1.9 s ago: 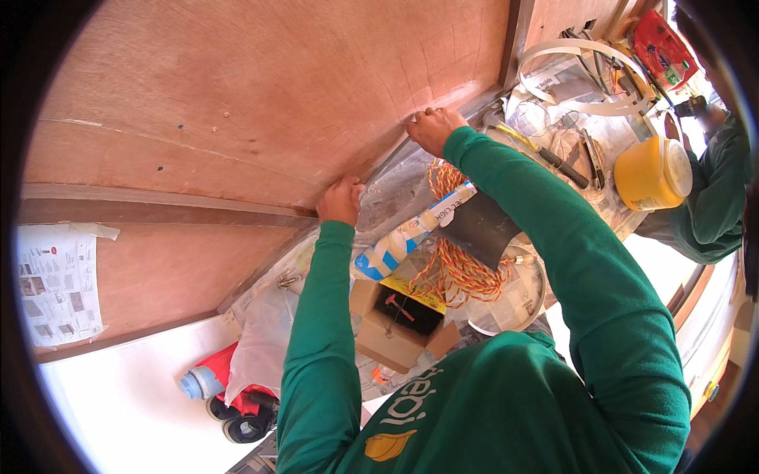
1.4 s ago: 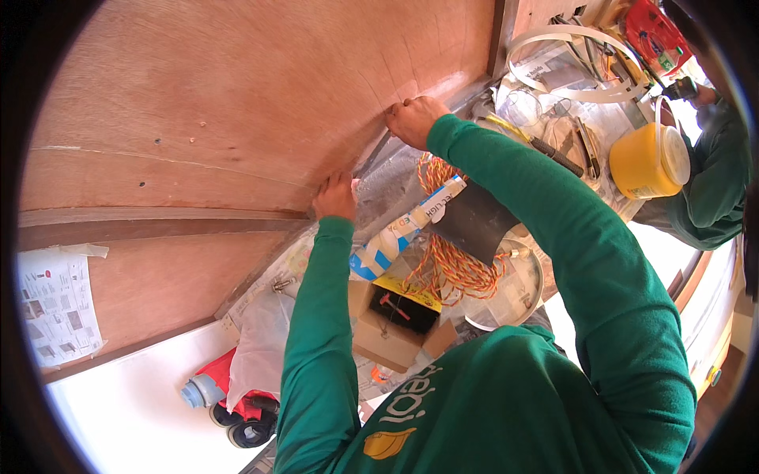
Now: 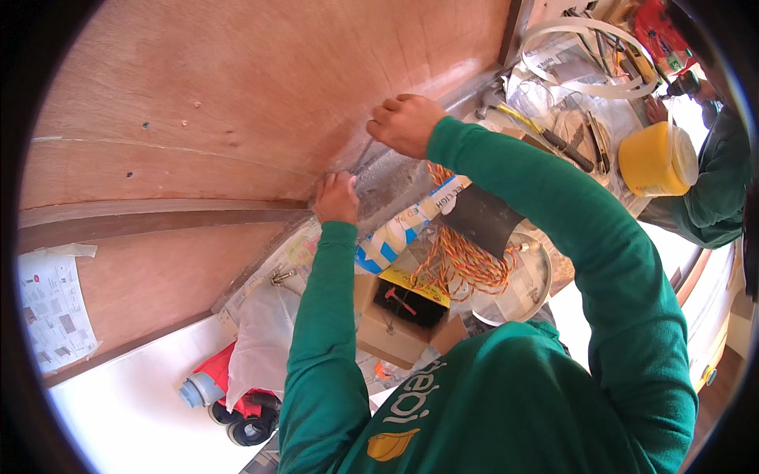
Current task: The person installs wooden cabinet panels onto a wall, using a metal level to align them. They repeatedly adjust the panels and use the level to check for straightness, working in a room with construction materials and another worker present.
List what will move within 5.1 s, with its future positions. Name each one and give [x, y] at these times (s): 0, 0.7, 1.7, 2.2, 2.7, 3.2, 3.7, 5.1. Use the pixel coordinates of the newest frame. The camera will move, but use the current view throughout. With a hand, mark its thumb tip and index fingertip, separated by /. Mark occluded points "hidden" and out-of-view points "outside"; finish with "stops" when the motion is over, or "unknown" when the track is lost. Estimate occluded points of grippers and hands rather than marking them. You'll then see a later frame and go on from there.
flat metal file: [362, 155] [379, 148] [390, 141] [392, 139] [394, 134] [397, 132] [406, 133] [412, 122]
left hand: [355, 177]/[350, 176] [357, 174]/[349, 173] [354, 171]/[354, 166] [361, 169]/[360, 164] [359, 166]/[356, 159] [372, 162]/[364, 157] [366, 163]/[364, 161] [382, 150]/[372, 144]
right hand: [389, 130]/[386, 122] [406, 125]/[408, 114] [413, 125]/[420, 116] [417, 115]/[423, 107] [424, 112]/[428, 106] [424, 106]/[429, 99] [432, 110]/[437, 101] [436, 106]/[446, 95]

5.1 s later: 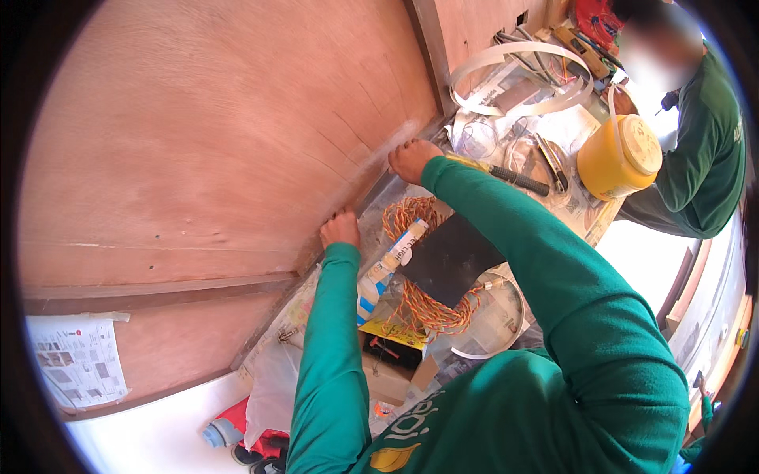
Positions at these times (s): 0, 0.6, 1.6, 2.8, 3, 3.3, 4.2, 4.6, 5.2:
flat metal file: [376, 192] [379, 190] [373, 190] [374, 187] [375, 182] [376, 185] [385, 175] stops
left hand: [356, 221]/[347, 217] [353, 221]/[352, 217] [358, 235]/[347, 230] [356, 218]/[348, 212] [358, 221]/[349, 211] [361, 217]/[351, 211] [366, 218]/[362, 206] [368, 216]/[364, 211] [360, 214]/[359, 204]
right hand: [392, 174]/[401, 160] [395, 169]/[403, 157] [401, 149]/[408, 146] [399, 151]/[399, 148] [399, 145]/[398, 143] [403, 152]/[402, 148] [402, 149]/[405, 140] [407, 148]/[405, 145] [411, 145]/[414, 140]

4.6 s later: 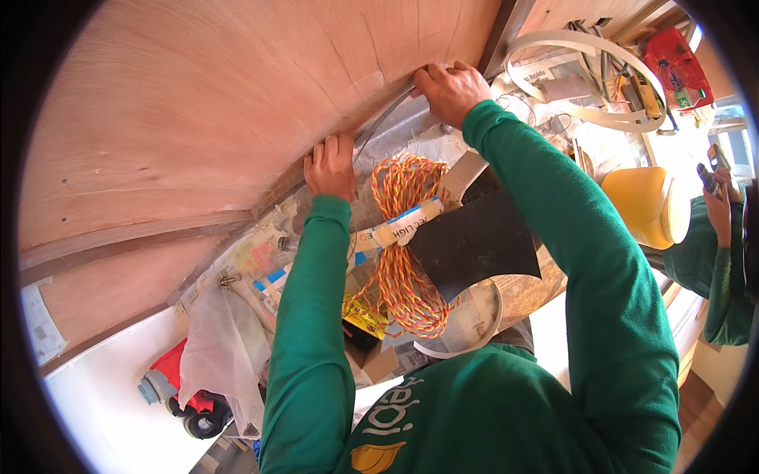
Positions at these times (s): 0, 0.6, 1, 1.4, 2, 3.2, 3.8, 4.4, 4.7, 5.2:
flat metal file: [384, 115] [387, 112] [387, 112] [391, 121] [400, 98] [402, 99] [404, 101] [409, 103] [402, 95] [413, 103]
left hand: [349, 154]/[346, 148] [339, 149]/[341, 137] [341, 149]/[342, 138] [344, 148]/[345, 145] [354, 136]/[356, 129] [360, 135]/[363, 127] [371, 133]/[367, 128] [369, 129]/[369, 127] [369, 126]/[364, 121] [372, 130]/[372, 127]
right hand: [423, 89]/[422, 84] [429, 87]/[433, 82] [426, 86]/[430, 79] [430, 95]/[434, 86] [437, 73]/[437, 68] [443, 85]/[444, 81] [445, 80]/[441, 71] [446, 85]/[452, 83] [444, 82]/[448, 76] [448, 90]/[454, 86]

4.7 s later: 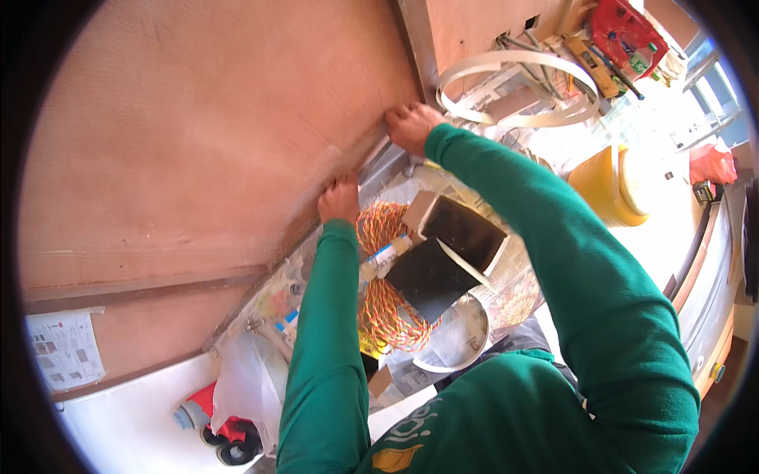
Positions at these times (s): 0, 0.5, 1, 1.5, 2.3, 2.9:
flat metal file: [374, 156] [384, 162] [406, 152] [505, 146] [484, 148] [418, 136]
left hand: [354, 188]/[349, 184] [357, 190]/[357, 188] [363, 182]/[353, 181] [431, 173]/[418, 158] [378, 198]/[368, 203] [411, 204]/[408, 204]
right hand: [403, 139]/[406, 132] [410, 144]/[415, 139] [466, 122]/[466, 121] [544, 176]/[543, 185] [529, 166]/[532, 171] [475, 139]/[469, 132]

